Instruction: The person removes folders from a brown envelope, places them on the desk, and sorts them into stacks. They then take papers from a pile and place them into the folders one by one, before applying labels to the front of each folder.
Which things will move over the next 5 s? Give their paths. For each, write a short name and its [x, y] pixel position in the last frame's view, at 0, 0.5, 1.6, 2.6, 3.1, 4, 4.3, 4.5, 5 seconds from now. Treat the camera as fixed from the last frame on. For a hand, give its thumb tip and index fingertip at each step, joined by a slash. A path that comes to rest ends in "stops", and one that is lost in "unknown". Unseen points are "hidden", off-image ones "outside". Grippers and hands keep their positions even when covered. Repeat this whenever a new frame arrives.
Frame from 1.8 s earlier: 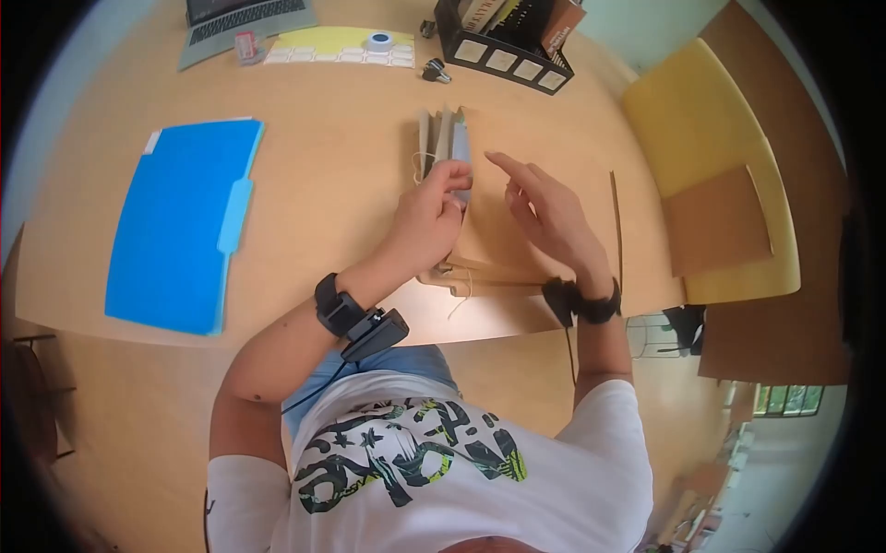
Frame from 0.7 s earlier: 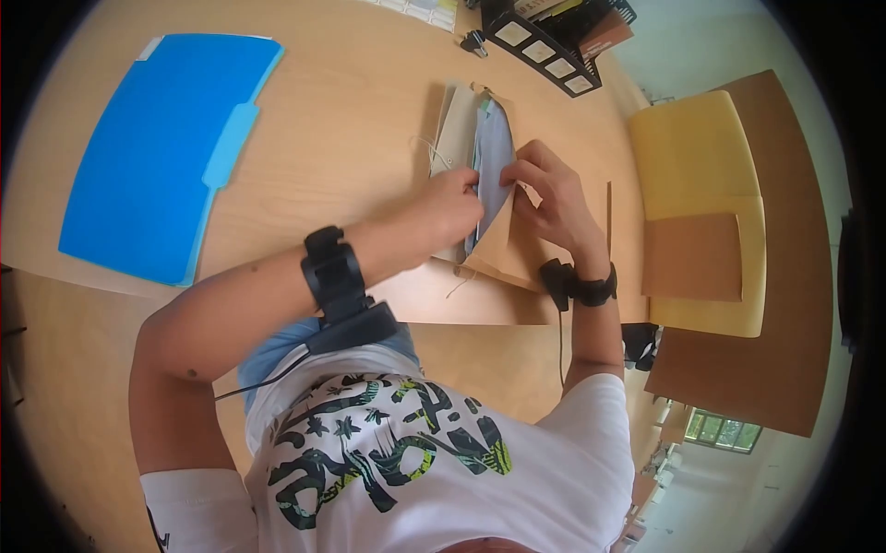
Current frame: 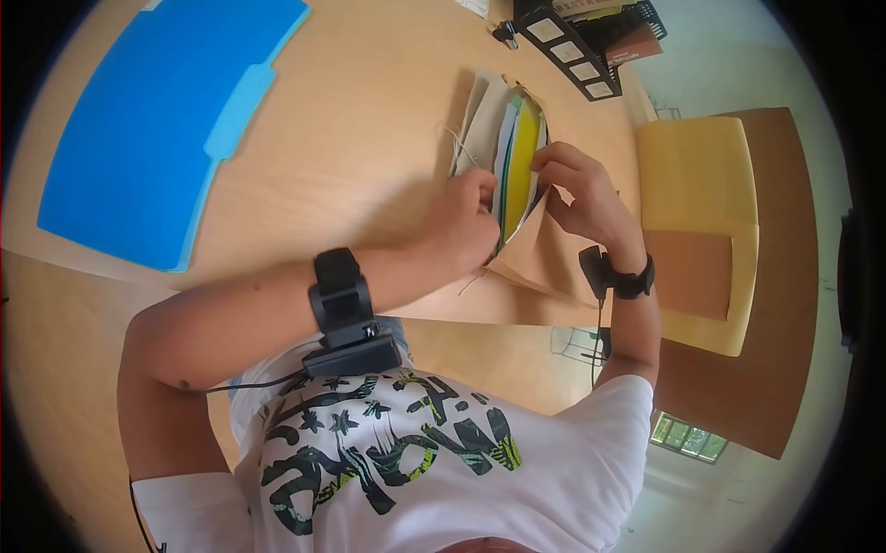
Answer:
brown paper envelope: [554, 238] [567, 240] [580, 235] [616, 232] [594, 281] [584, 281] [574, 288] [588, 287] [587, 258]
folder stack with yellow cover: [519, 163] [538, 169] [531, 157] [589, 182] [587, 208] [561, 210] [555, 211] [554, 214] [506, 180]
left hand: [489, 213]/[498, 187] [536, 194]/[521, 192] [542, 180]/[543, 168] [609, 233]/[585, 196] [586, 230]/[583, 229] [569, 248]/[582, 211] [554, 249]/[571, 212] [563, 246]/[575, 214] [505, 173]/[502, 155]
right hand: [557, 188]/[546, 181] [578, 194]/[573, 188] [586, 201]/[584, 193] [658, 243]/[647, 194] [615, 240]/[625, 234] [588, 306]/[599, 228] [592, 276]/[590, 238] [596, 275]/[594, 259] [575, 239]/[578, 238]

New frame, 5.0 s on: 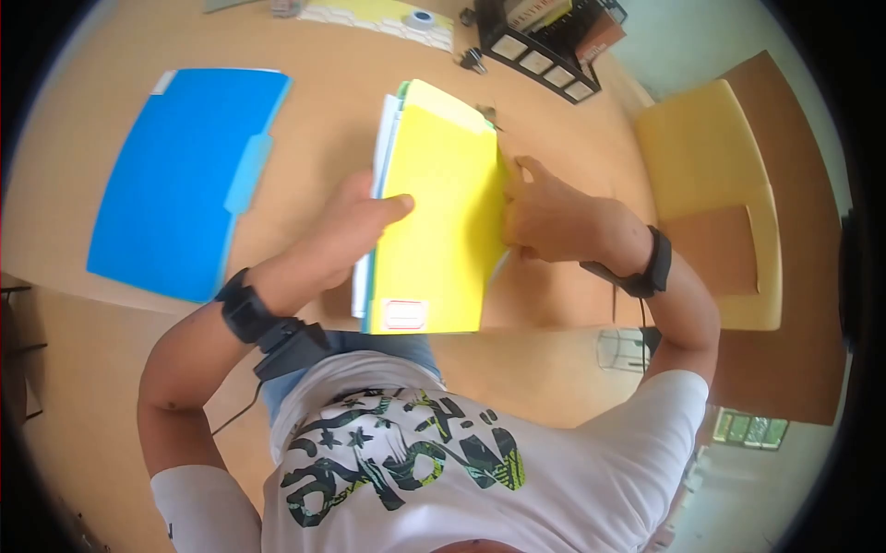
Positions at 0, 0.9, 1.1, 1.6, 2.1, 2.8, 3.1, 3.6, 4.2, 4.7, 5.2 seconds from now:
brown paper envelope: [543, 263] [544, 245] [554, 251] [554, 251] [554, 251] [554, 251] [554, 251] [590, 261] [702, 137] [634, 14] [623, 19]
folder stack with yellow cover: [436, 207] [130, 152] [146, 151] [167, 214] [181, 146] [167, 163] stops
left hand: [417, 203]/[424, 187] [41, 256]/[46, 222] [22, 234]/[32, 190] [42, 153]/[66, 100] [86, 189]/[100, 174] [84, 200]/[85, 173] [190, 231]/[192, 179] [535, 278]/[530, 279] [509, 212]/[508, 174] [458, 217]/[468, 183] [470, 229]/[485, 199]
right hand: [530, 246]/[533, 245] [510, 250]/[482, 224] [415, 164]/[419, 25] [266, 218]/[245, 178] [211, 193]/[217, 175] [202, 265]/[205, 221] [518, 272]/[517, 190] [558, 342]/[591, 280] [729, 172]/[725, 166] [639, 28]/[637, 33] [598, 43]/[602, 45]

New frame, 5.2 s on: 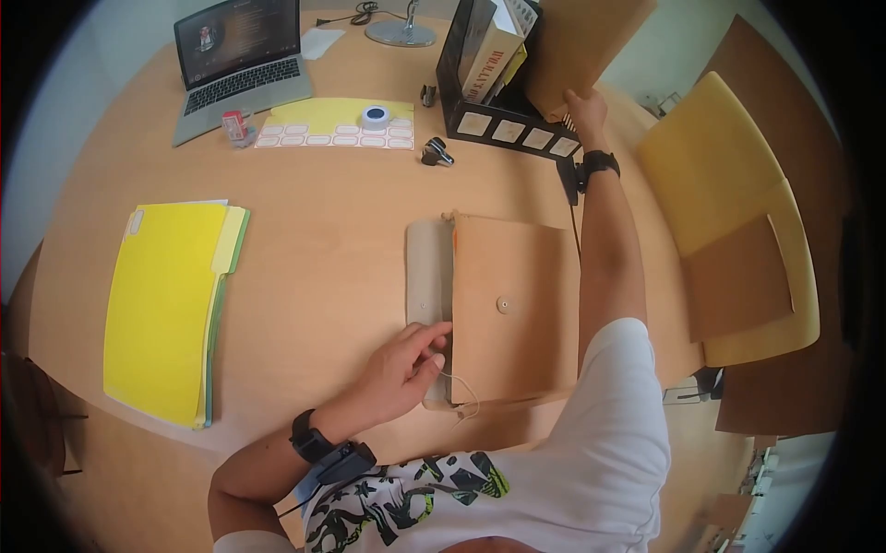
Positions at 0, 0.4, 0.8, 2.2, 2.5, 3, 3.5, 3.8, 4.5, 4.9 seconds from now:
brown paper envelope: [581, 48] [577, 44] [577, 49] [558, 104] stops
brown paper envelope: [519, 307] [519, 307] [519, 307] [519, 307] [548, 312] [598, 295] [550, 291] [538, 293] [509, 360] [509, 360]
folder stack with orange cover: hidden [454, 269] [454, 269] [471, 323] [474, 324] [557, 314] [402, 334] [303, 341] [218, 395] [236, 408]
left hand: [436, 361]/[449, 327] [461, 384]/[457, 356] [466, 380]/[454, 357] [487, 338]/[481, 317] [484, 335]/[476, 309] [541, 398]/[522, 304] [376, 375]/[383, 309] [216, 382]/[222, 321] [115, 444]/[111, 372] [63, 393]/[98, 369]
right hand: [564, 86]/[571, 86] [560, 91]/[569, 92] [559, 100]/[573, 108] [522, 335]/[509, 315] [613, 293]/[620, 279] [617, 291]/[619, 288] [617, 291]/[621, 298] [616, 292]/[621, 288] [281, 315]/[274, 270] [301, 405]/[276, 358]

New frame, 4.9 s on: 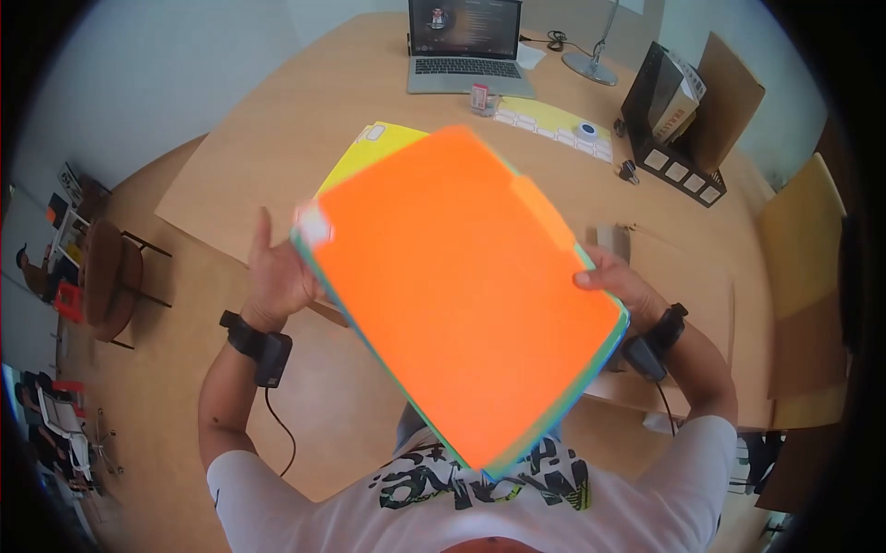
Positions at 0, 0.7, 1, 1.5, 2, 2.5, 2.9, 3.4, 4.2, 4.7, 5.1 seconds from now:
brown paper envelope: [678, 297] [678, 297] [678, 297] [689, 315] [710, 289] [777, 189] [731, 126] [719, 120] [721, 124] [743, 133] [723, 124]
folder stack with orange cover: [457, 297] [404, 200] [394, 199] stops
left hand: [268, 208]/[338, 205] [325, 195]/[330, 170] [476, 228]/[496, 192] [631, 330]/[625, 318] [699, 309]/[696, 312] [644, 277]/[658, 250] [605, 262]/[610, 242] [609, 277]/[612, 260] [610, 287]/[614, 273] stops
right hand: [574, 277]/[543, 251] [480, 270]/[482, 235] outside outside [713, 361]/[722, 323] [777, 223]/[776, 225] [746, 146]/[745, 147] [717, 141]/[725, 150] [725, 143]/[729, 151] [757, 153]/[759, 162] [728, 136]/[731, 143]

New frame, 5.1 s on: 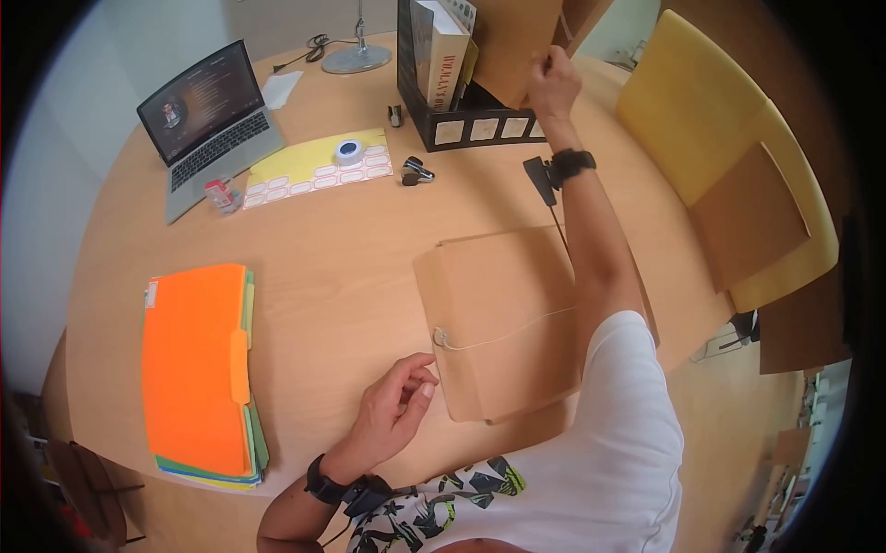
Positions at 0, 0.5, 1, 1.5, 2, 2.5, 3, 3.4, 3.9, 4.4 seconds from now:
brown paper envelope: [519, 41] [492, 55] [499, 65] [502, 148] stops
brown paper envelope: [515, 325] [515, 325] [515, 325] [515, 325] [549, 335] [546, 336] [542, 388] [524, 418] [531, 423] [537, 413]
folder stack with green cover: hidden hidden hidden hidden hidden hidden hidden [447, 529] [447, 529] [464, 482]
left hand: [430, 386]/[430, 358] [431, 389]/[431, 360] [426, 386]/[424, 351] [445, 429]/[437, 401] [486, 389]/[490, 392] [444, 343]/[452, 336] [481, 417]/[486, 434] [489, 421]/[479, 434] [514, 422]/[514, 428] [478, 455]/[474, 416]
right hand: [534, 52]/[543, 58] [493, 81]/[504, 80] [497, 95]/[513, 92] [550, 435]/[527, 364] [492, 416]/[504, 365] [523, 396]/[520, 382] [573, 460]/[575, 454] [479, 507]/[534, 431] [518, 445]/[517, 387] [546, 434]/[534, 381]

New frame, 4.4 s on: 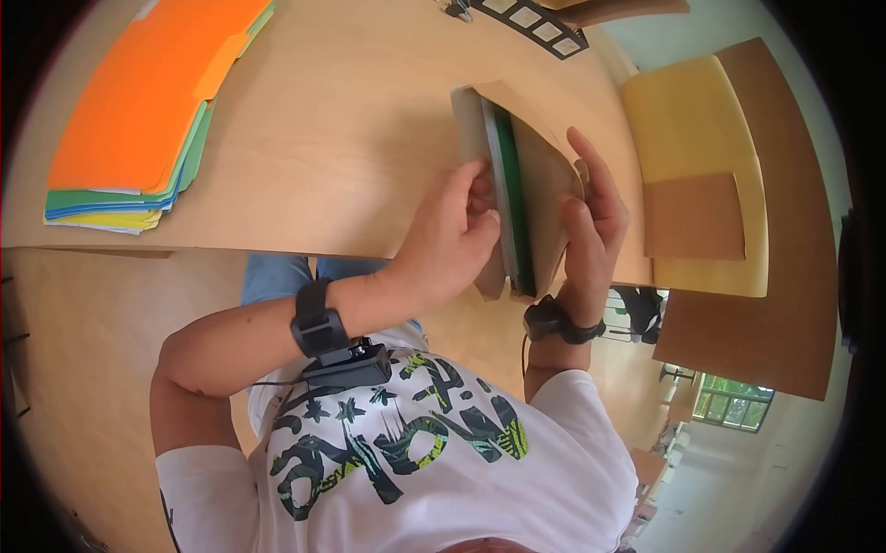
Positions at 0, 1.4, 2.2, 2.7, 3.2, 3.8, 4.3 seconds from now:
brown paper envelope: [547, 194] [476, 179] [497, 176] [555, 177] stops
folder stack with green cover: [509, 194] [405, 149] [381, 97] [257, 28] hidden outside [134, 90]
left hand: [483, 214]/[486, 174] [392, 139]/[405, 124] [309, 146]/[286, 106] unknown
right hand: [567, 201]/[574, 140] [590, 184]/[590, 194] [596, 192]/[594, 201] [570, 196]/[609, 96] outside outside [231, 80]/[250, 50]

